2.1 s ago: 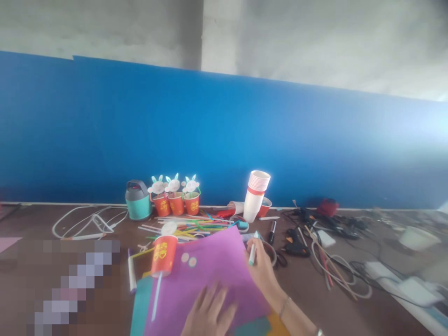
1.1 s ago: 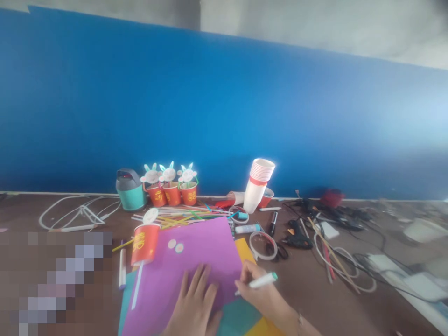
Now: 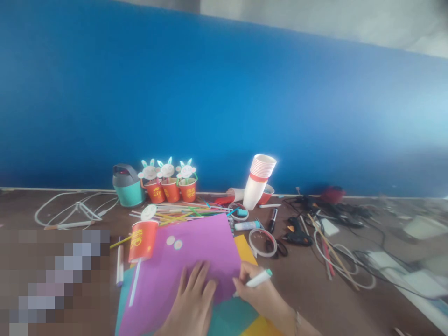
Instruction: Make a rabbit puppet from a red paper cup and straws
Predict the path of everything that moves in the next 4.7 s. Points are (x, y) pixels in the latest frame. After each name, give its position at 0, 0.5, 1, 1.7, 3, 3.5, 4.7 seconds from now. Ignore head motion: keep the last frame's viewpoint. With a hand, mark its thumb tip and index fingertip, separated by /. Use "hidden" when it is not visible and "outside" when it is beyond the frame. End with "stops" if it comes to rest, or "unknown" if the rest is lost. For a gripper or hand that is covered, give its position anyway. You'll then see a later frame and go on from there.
white marker with teal end: (255, 281) (254, 281) (252, 279) (252, 277) (253, 278) (256, 278) (262, 270)
right hand: (236, 279)/(245, 286) (234, 277)/(244, 284) (231, 276)/(243, 282) (230, 275)/(241, 280) (234, 271)/(244, 278) (237, 274)/(246, 279) (243, 260)/(252, 274)

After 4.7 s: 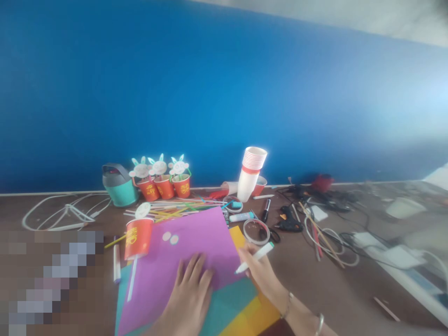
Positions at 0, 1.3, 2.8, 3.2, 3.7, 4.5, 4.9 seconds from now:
right hand: (238, 249)/(246, 261) (240, 262)/(248, 265) (236, 250)/(244, 260) (235, 250)/(244, 260) (236, 251)/(245, 260) (242, 258)/(248, 262) (243, 262)/(249, 262)

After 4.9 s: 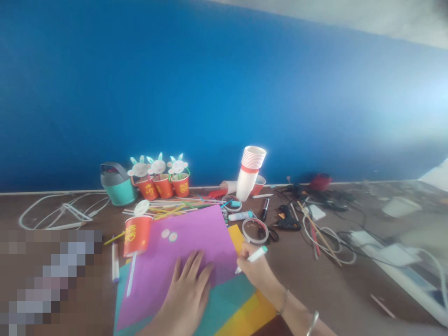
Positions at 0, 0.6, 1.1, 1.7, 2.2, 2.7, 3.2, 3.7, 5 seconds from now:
right hand: (241, 260)/(247, 261) (241, 261)/(248, 262) (239, 259)/(246, 261) (238, 254)/(245, 259) (240, 259)/(246, 260) (241, 261)/(247, 261) (233, 261)/(241, 265) (232, 262)/(240, 265) (233, 258)/(241, 263)

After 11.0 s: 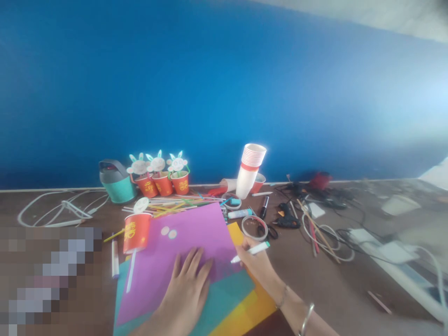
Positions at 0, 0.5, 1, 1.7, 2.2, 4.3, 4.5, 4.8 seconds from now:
white marker with teal end: (251, 251) (244, 257) (252, 249) (231, 241) stops
black scissors: (270, 231) (270, 231) (270, 231) (270, 231) (265, 229) hidden (226, 286) (225, 286)
left hand: (200, 278)/(212, 262) (200, 278)/(212, 262) (210, 285)/(212, 263) (201, 263)/(204, 272) (207, 266)/(208, 275) (206, 267)/(206, 280) (208, 269)/(208, 282) (206, 269)/(208, 284)
right hand: (236, 247)/(245, 256) (229, 253)/(238, 260) (238, 244)/(246, 254) (241, 239)/(239, 234) (275, 232)/(267, 232) unknown

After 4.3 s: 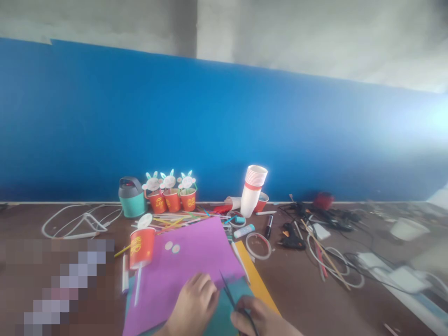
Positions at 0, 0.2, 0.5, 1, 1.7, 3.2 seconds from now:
black scissors: hidden (234, 305) (233, 306) (252, 306) (280, 306) (249, 271)

